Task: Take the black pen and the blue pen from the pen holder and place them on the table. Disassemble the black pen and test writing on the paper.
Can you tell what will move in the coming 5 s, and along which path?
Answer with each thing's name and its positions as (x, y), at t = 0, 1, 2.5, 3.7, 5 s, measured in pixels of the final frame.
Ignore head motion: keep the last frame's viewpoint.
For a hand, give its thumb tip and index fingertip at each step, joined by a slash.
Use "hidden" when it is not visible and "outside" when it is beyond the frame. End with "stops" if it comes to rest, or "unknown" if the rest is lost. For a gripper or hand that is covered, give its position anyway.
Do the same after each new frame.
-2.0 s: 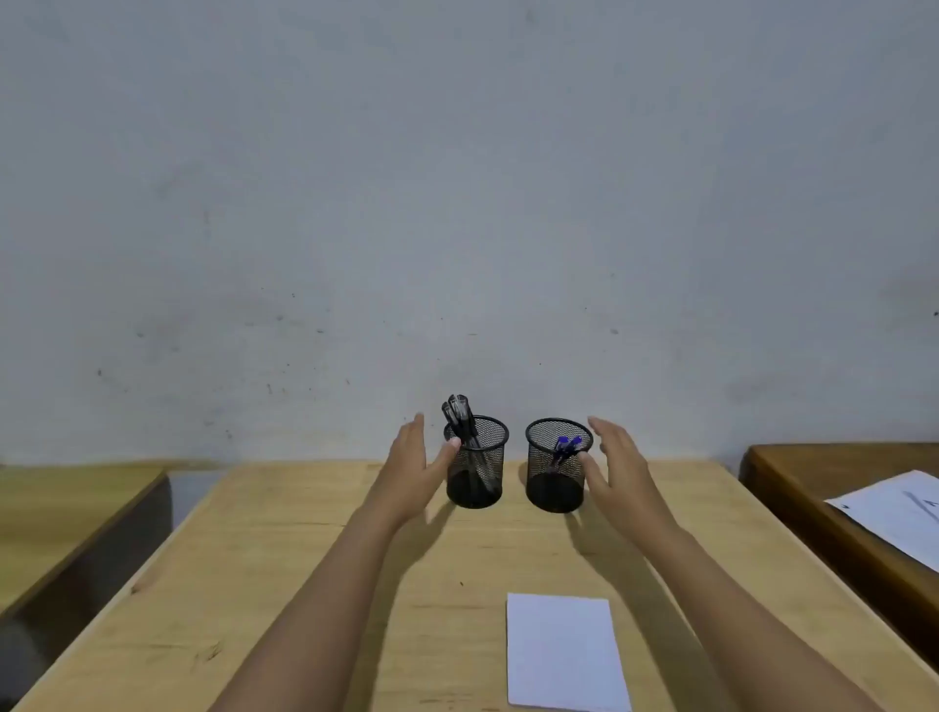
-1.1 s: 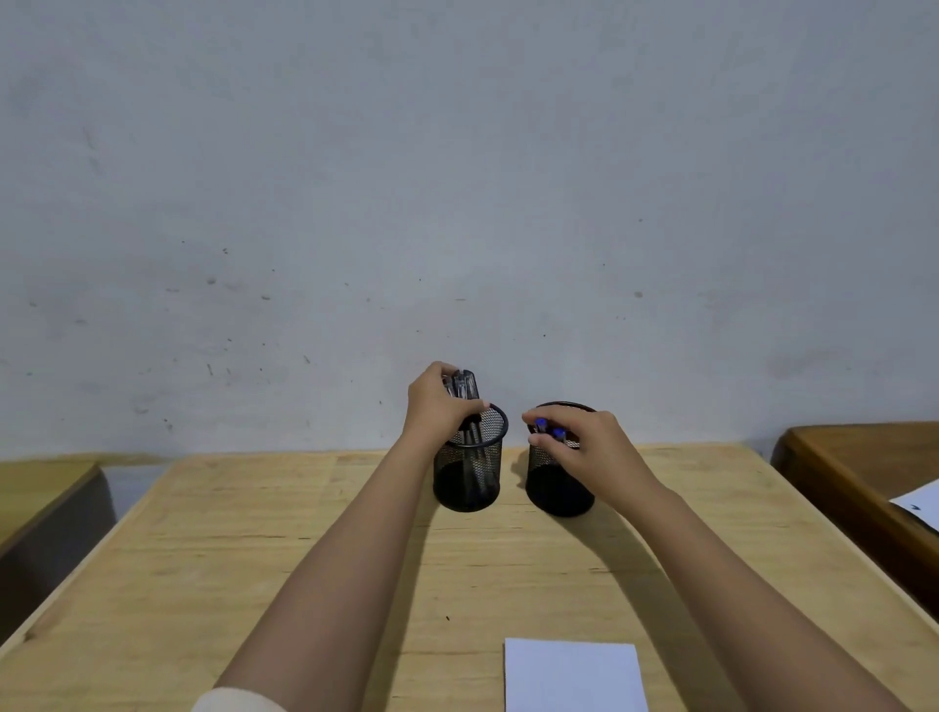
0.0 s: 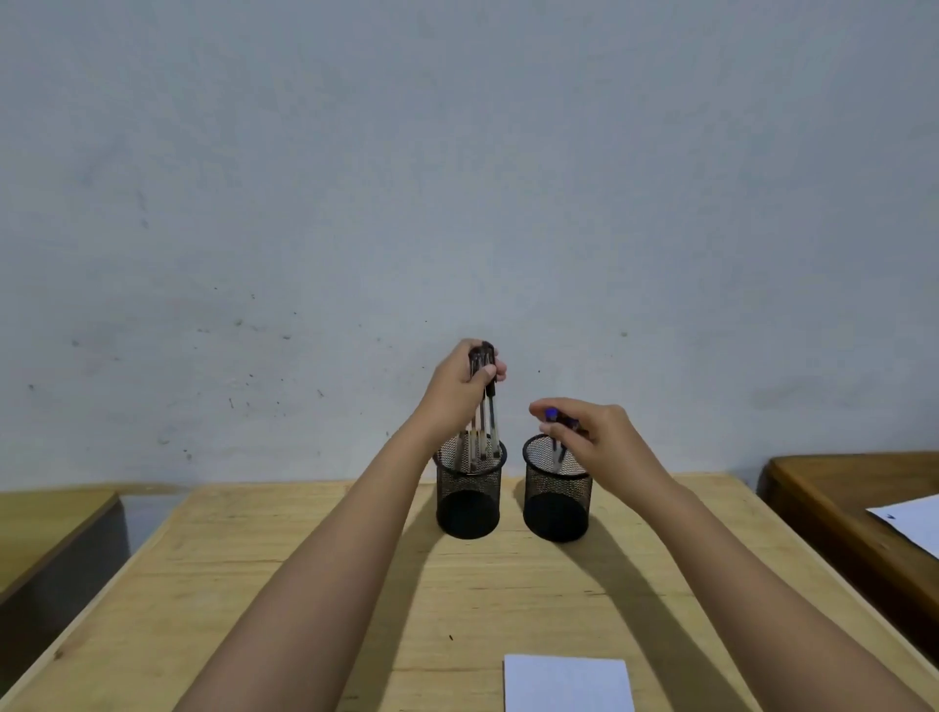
bunch of black pens: (481, 399) (503, 556) (437, 588) stops
bunch of blue pens: (559, 432) (586, 585) (665, 623) stops
black pen with gray barrel: hidden hidden (424, 618) (462, 541) (540, 596)
black pen cap: hidden hidden hidden (399, 583) (296, 691)
left hand: (489, 364)/(497, 356) (520, 575)/(527, 552) outside/(313, 605) (378, 594)/(385, 566) (279, 703)/(287, 677)
right hand: (542, 426)/(528, 407) (563, 593)/(556, 588) (455, 606)/(447, 603) (421, 570)/(437, 549) (480, 612)/(497, 598)

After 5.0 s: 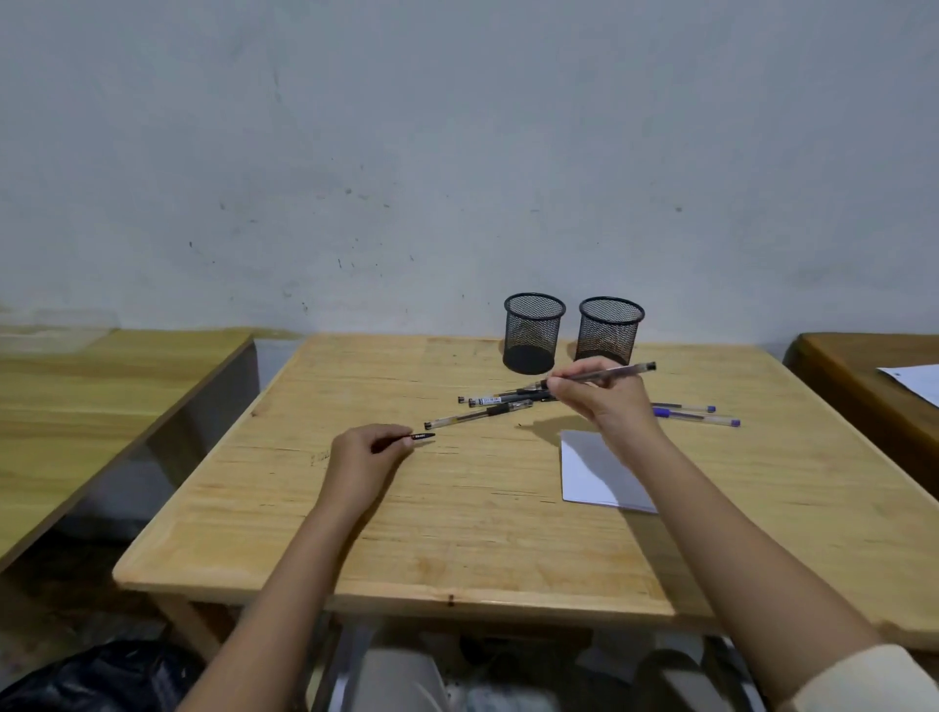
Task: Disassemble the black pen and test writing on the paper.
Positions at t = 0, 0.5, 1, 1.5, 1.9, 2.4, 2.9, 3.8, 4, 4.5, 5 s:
black pen with gray barrel: (594, 376) (611, 384) (640, 400) (622, 393) (624, 399) (614, 398) (613, 398) (632, 401) (633, 405) (650, 396) (629, 406)
left hand: (409, 439)/(411, 429) (409, 438)/(404, 424) (583, 480)/(571, 427) (579, 478)/(566, 430) (578, 476)/(567, 430) (578, 476)/(566, 429) (579, 475)/(567, 428) (578, 476)/(566, 430) (579, 477)/(567, 431) (578, 466)/(560, 418) (418, 439)/(408, 445)
right hand: (550, 386)/(563, 377) (560, 397)/(566, 383) (589, 413)/(595, 400) (573, 402)/(580, 398) (570, 408)/(595, 405) (568, 423)/(587, 416) (569, 420)/(592, 414) (583, 418)/(607, 414) (584, 397)/(591, 391) (611, 396)/(608, 386) (589, 408)/(587, 400)

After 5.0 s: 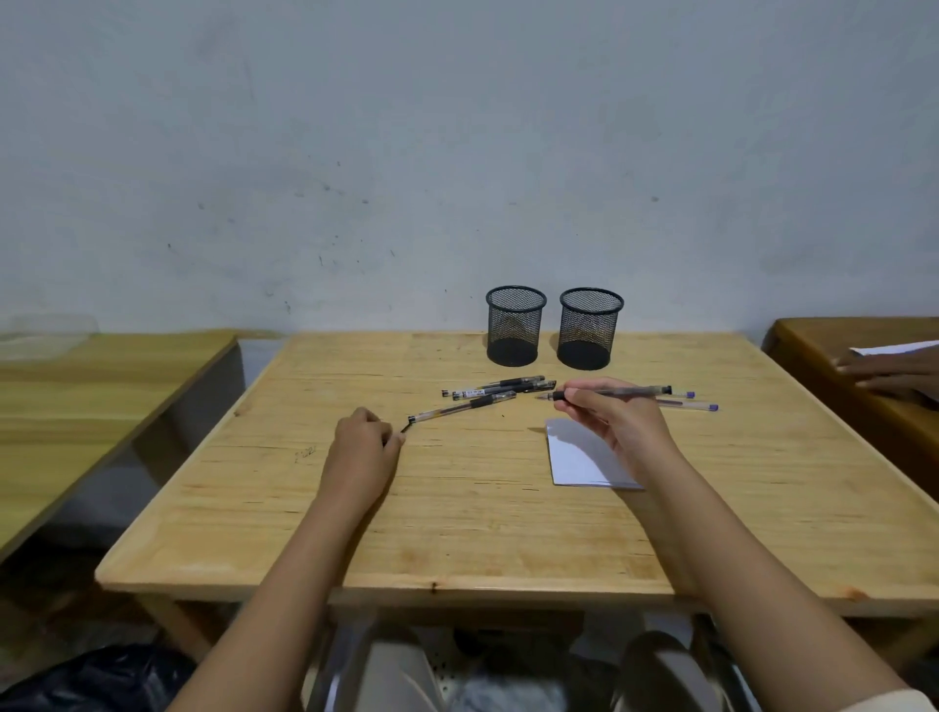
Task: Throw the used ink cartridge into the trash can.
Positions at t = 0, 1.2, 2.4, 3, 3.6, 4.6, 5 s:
black pen with gray barrel: (606, 392) (896, 429) outside outside outside hidden hidden
black pen cap: (403, 427) (751, 422) outside hidden hidden hidden hidden
left hand: (401, 432)/(392, 440) (752, 436)/(755, 420) outside outside outside outside (846, 407)/(798, 365)
right hand: (567, 396)/(565, 388) (842, 424)/(823, 410) outside outside outside outside outside

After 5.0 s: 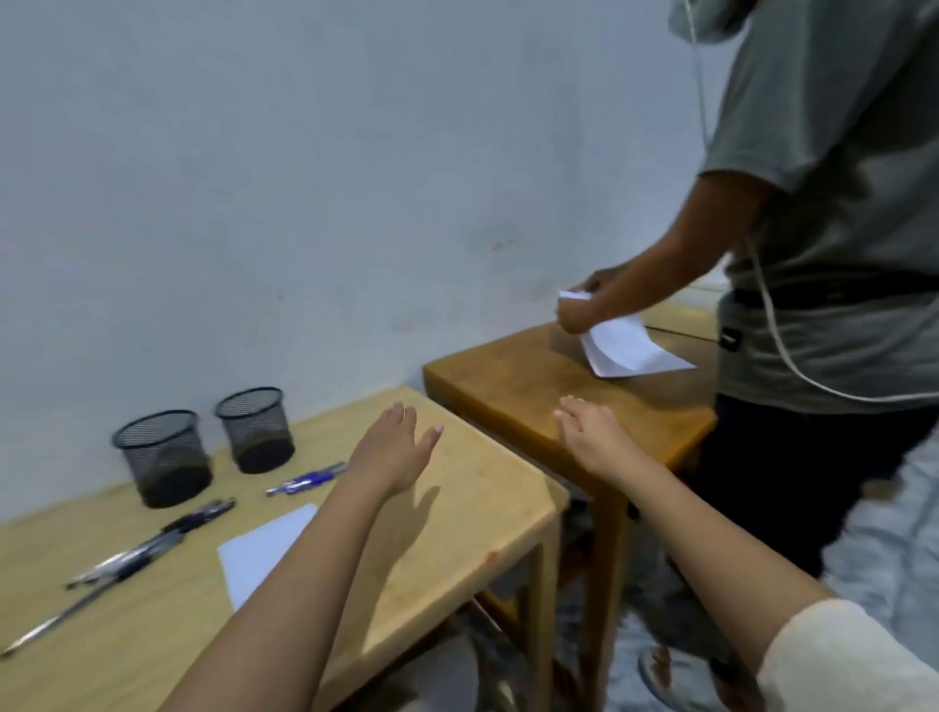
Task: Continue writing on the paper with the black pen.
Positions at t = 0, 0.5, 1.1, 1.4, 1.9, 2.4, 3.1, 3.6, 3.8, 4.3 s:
black pen with clear barrel: (95, 592) (95, 592) (81, 596) (58, 519) (139, 489) (284, 423) (272, 485) stops
black pen cap: hidden hidden hidden hidden (65, 538) outside (21, 641) stops
left hand: (438, 424)/(411, 404) (91, 527)/(46, 507) outside outside (64, 548)/(64, 526) outside (47, 624)/(15, 614) (233, 571)/(223, 537) (234, 573)/(225, 535) (233, 573)/(230, 544)
right hand: (557, 410)/(561, 400) (259, 454)/(270, 453) (123, 566)/(113, 572) (86, 535)/(84, 532) (110, 521)/(116, 508) (247, 428)/(260, 418) (227, 514)/(237, 499) (215, 513)/(227, 500) (215, 517)/(229, 505) (230, 528)/(249, 511)

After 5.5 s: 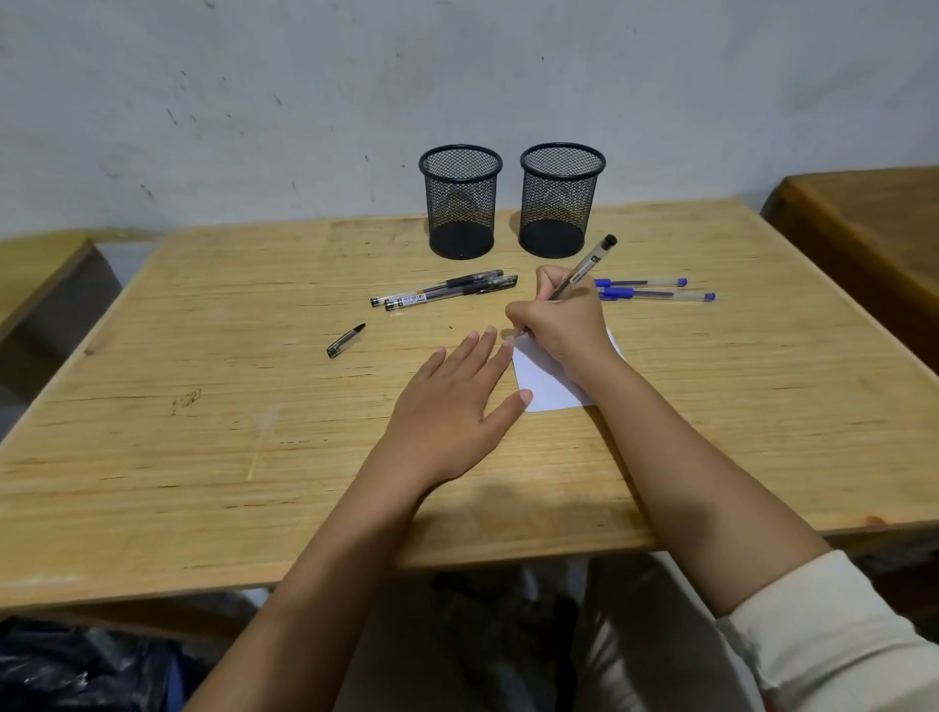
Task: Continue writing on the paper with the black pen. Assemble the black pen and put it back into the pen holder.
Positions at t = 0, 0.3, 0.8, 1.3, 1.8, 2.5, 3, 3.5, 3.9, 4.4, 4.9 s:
black pen with clear barrel: (568, 283) (569, 281) (568, 280) (589, 276) (597, 272) (582, 284) (549, 288) (549, 251) (460, 188) (558, 23) (486, 111)
black pen cap: (346, 341) (346, 341) (346, 341) (346, 341) (346, 341) (350, 337) (436, 306) (452, 273) (405, 152) outside (498, 74)
left hand: (523, 386)/(512, 328) (525, 385)/(513, 328) (523, 385)/(511, 330) (524, 385)/(513, 329) (523, 387)/(512, 330) (358, 339)/(353, 334) (439, 324)/(438, 296) (455, 290)/(449, 264) (415, 170)/(405, 134) (455, 122)/(421, 112) (461, 172)/(434, 144)
right hand: (515, 322)/(540, 309) (515, 319)/(534, 305) (517, 316)/(550, 305) (526, 309)/(559, 303) (542, 270)/(543, 254) (514, 295)/(516, 278) (483, 303)/(482, 292) (479, 280)/(480, 258) (503, 249)/(504, 228) (511, 90)/(525, 72) (476, 122)/(475, 132)

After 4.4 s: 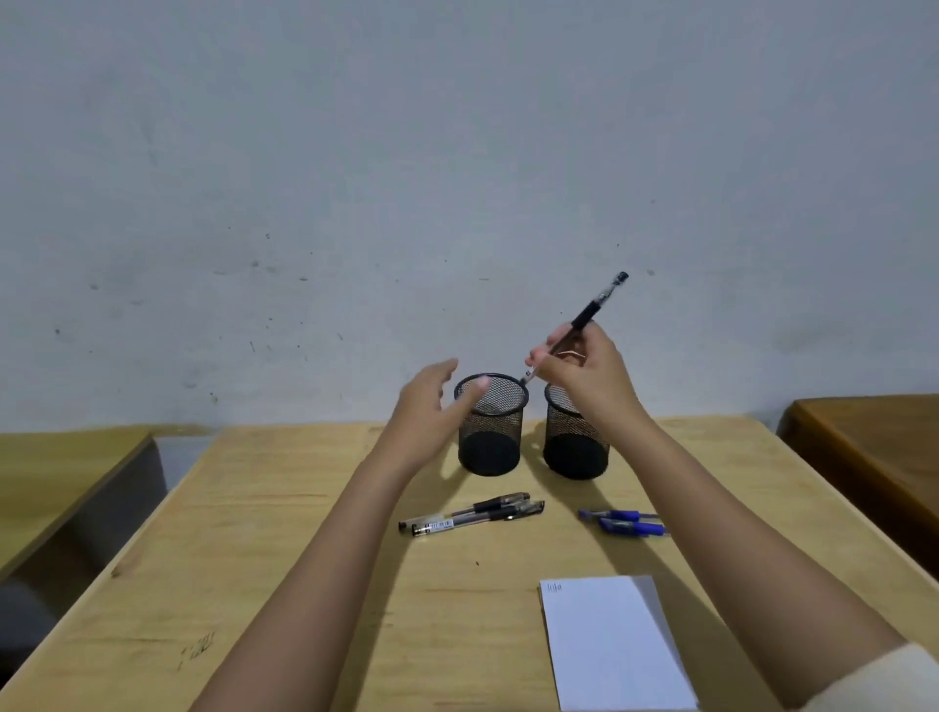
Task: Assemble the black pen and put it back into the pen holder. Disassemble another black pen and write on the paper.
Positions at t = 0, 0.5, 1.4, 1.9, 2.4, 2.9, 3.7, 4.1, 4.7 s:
black pen with clear barrel: (577, 326) (516, 359) (477, 421) stops
black pen cap: (612, 286) (525, 329) (460, 404) stops
black pen with white label: (478, 520) (478, 520) (464, 518) (432, 494) (489, 465) (529, 490) (527, 499) (584, 514) (633, 518)
black pen cap: hidden hidden hidden hidden (443, 524) (464, 535) (415, 544) (368, 563) (343, 584)
left hand: (490, 379)/(460, 358) (492, 405)/(468, 374) (389, 554)/(361, 505) (389, 555)/(359, 506) (436, 526)/(444, 513) (453, 531)/(458, 521) (403, 533)/(410, 518) (361, 560)/(364, 546) (443, 577)/(433, 539)
right hand: (538, 354)/(549, 345) (505, 360)/(504, 364) (489, 513)/(481, 505) (462, 506)/(454, 503) (475, 474)/(486, 475) (490, 514)/(490, 499) (499, 510)/(497, 498) (532, 515)/(550, 503) (563, 522)/(577, 514)

